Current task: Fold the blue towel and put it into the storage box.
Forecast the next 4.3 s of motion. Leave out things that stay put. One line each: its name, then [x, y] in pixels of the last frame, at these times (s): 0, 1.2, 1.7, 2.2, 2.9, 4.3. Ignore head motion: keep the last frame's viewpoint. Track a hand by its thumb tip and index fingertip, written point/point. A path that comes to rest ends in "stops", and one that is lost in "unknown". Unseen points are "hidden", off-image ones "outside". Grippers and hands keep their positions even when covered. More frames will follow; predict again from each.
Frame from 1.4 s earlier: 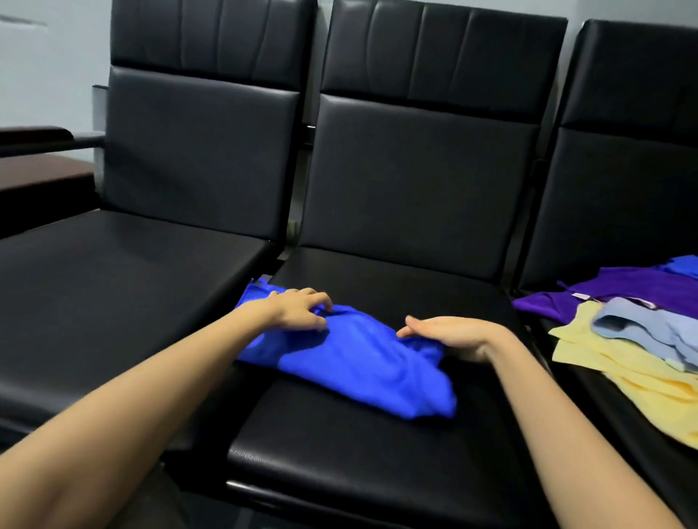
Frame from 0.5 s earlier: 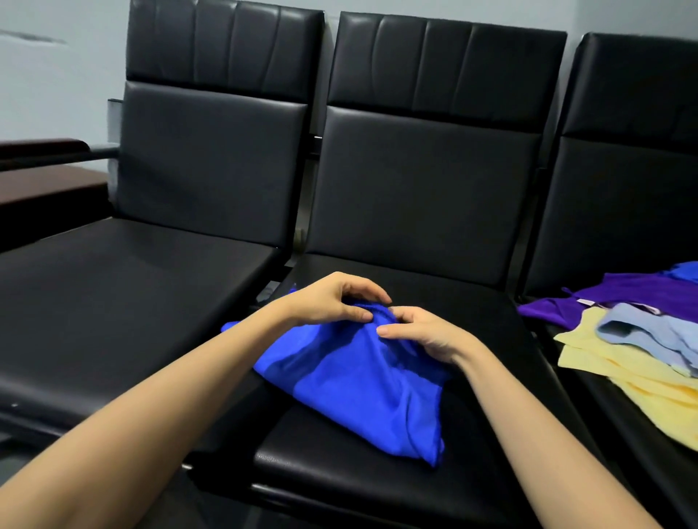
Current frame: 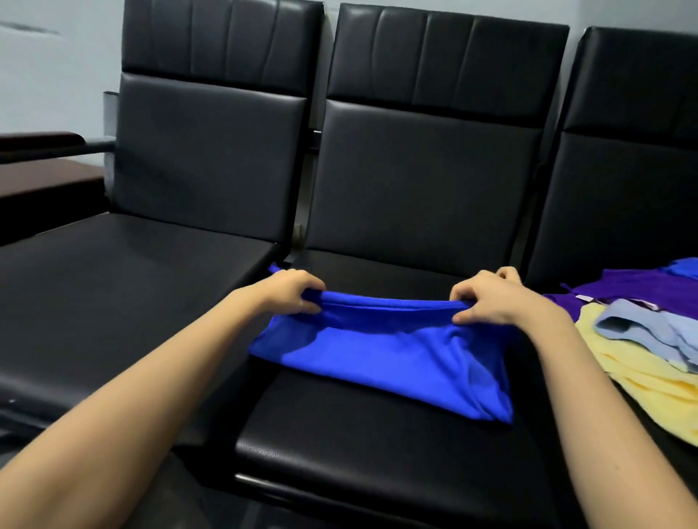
royal blue towel: [387, 349] [398, 305] [404, 319] [396, 316] [373, 386] [412, 322]
left hand: [316, 307]/[315, 299] [303, 246]/[296, 259] [311, 246]/[308, 244] [305, 316]/[295, 314] [396, 325]/[381, 329] [371, 322]/[363, 325]
right hand: [453, 317]/[460, 316] [519, 271]/[510, 277] [501, 304]/[502, 298] [519, 331]/[500, 327] [410, 331]/[413, 342] [447, 329]/[454, 352]

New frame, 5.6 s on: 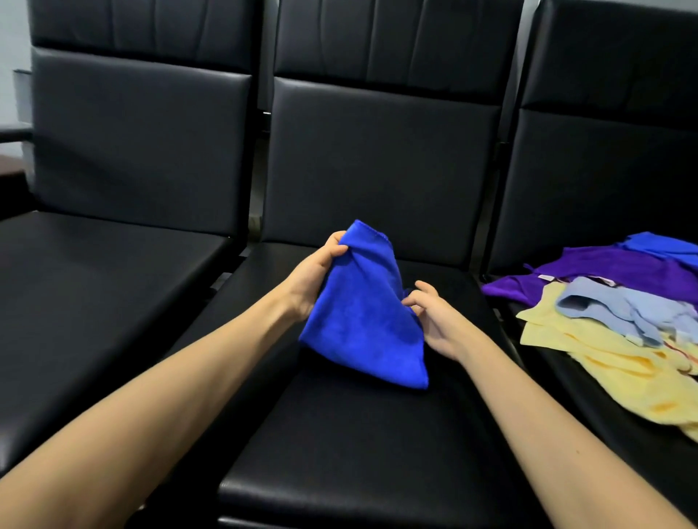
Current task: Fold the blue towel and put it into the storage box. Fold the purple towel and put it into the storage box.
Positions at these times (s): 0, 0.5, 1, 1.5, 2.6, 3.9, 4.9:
royal blue towel: [365, 311] [362, 330] [363, 343] [550, 378] outside hidden hidden
purple towel: [622, 268] [622, 268] [622, 268] [622, 268] [622, 268] [622, 268] [693, 314]
left hand: [351, 250]/[358, 241] [329, 291]/[311, 271] [353, 322]/[345, 321] [523, 339]/[540, 348] outside [628, 312]/[622, 289] outside
right hand: [400, 304]/[404, 287] [401, 319]/[421, 292] [393, 339]/[396, 336] [586, 366]/[575, 345] outside [671, 355]/[662, 331] outside

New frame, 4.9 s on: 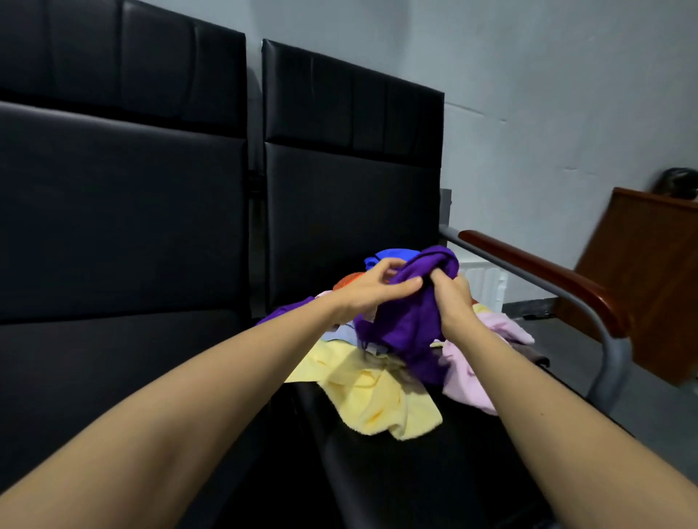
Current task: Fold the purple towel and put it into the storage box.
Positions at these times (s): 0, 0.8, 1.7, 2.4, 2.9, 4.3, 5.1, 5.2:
purple towel: [409, 314] [136, 368] outside [30, 470] [30, 432] outside outside outside
left hand: [420, 281]/[416, 272] outside/[2, 268] outside outside [61, 446]/[79, 407] outside outside outside
right hand: [427, 273]/[424, 272] [221, 299]/[218, 304] [173, 219]/[152, 201] [176, 362]/[169, 361] [98, 428]/[105, 401] [97, 400]/[99, 407] [109, 314]/[104, 312] [105, 279]/[98, 274]

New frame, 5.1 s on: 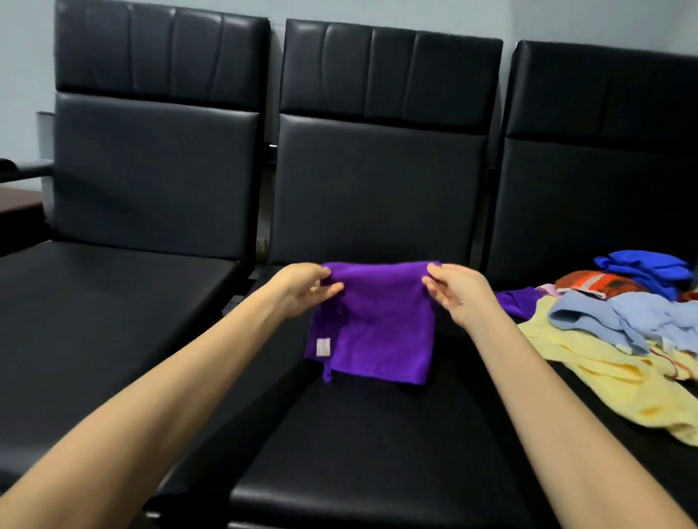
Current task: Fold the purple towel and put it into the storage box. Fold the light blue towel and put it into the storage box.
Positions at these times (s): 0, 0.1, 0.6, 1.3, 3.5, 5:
purple towel: [376, 322] [381, 258] [367, 336] [366, 349] outside hidden
light blue towel: [661, 317] [661, 317] [661, 317] [661, 317] [661, 317] [678, 317]
left hand: [331, 265]/[332, 263] [331, 235]/[332, 232] [332, 336]/[321, 333] [332, 339]/[326, 341] outside [691, 308]/[688, 312]
right hand: [427, 264]/[432, 261] [436, 238]/[441, 233] [408, 344]/[417, 353] [382, 340]/[399, 338] outside [671, 334]/outside

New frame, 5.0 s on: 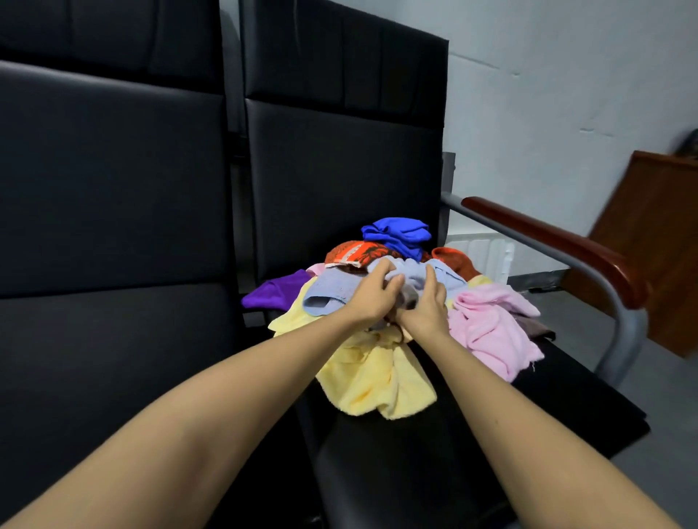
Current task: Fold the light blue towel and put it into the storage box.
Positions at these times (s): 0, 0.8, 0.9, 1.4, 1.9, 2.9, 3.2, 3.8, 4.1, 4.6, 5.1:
light blue towel: [412, 279] [384, 272] [345, 266] [81, 355] [31, 384] [109, 390] [82, 382] [61, 367] [79, 422] [82, 253] [33, 154]
left hand: [403, 276]/[398, 282] [359, 283]/[366, 274] [301, 268]/[313, 257] outside/[0, 273] outside outside outside outside outside outside outside
right hand: [397, 301]/[420, 269] [395, 180]/[381, 213] [351, 176]/[335, 208] [43, 322]/[64, 312] outside/[25, 381] [73, 356]/[81, 374] [53, 427]/[106, 393] [84, 343]/[36, 350] [65, 461]/[66, 457] [110, 113]/[99, 107] [74, 56]/[42, 39]

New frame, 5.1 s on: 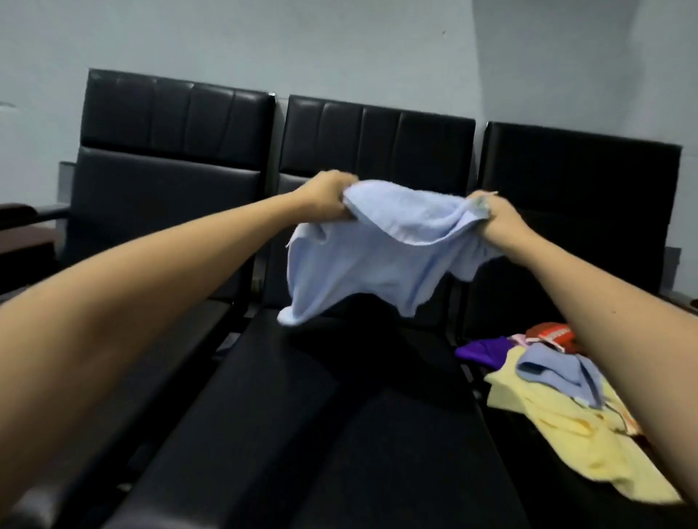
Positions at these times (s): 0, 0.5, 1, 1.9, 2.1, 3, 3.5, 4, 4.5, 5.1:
light blue towel: [384, 245] [369, 420] [345, 420] [317, 406] [317, 414] [337, 475] [345, 450] [345, 463] [367, 359] [376, 323]
right hand: [461, 214]/[457, 211] [461, 455]/[436, 446] [403, 347]/[399, 350] [360, 319]/[357, 319] [362, 325]/[361, 324] [420, 363]/[427, 362] [454, 329]/[461, 339] [450, 362]/[451, 366] [459, 272]/[455, 271] [473, 333]/[467, 337]

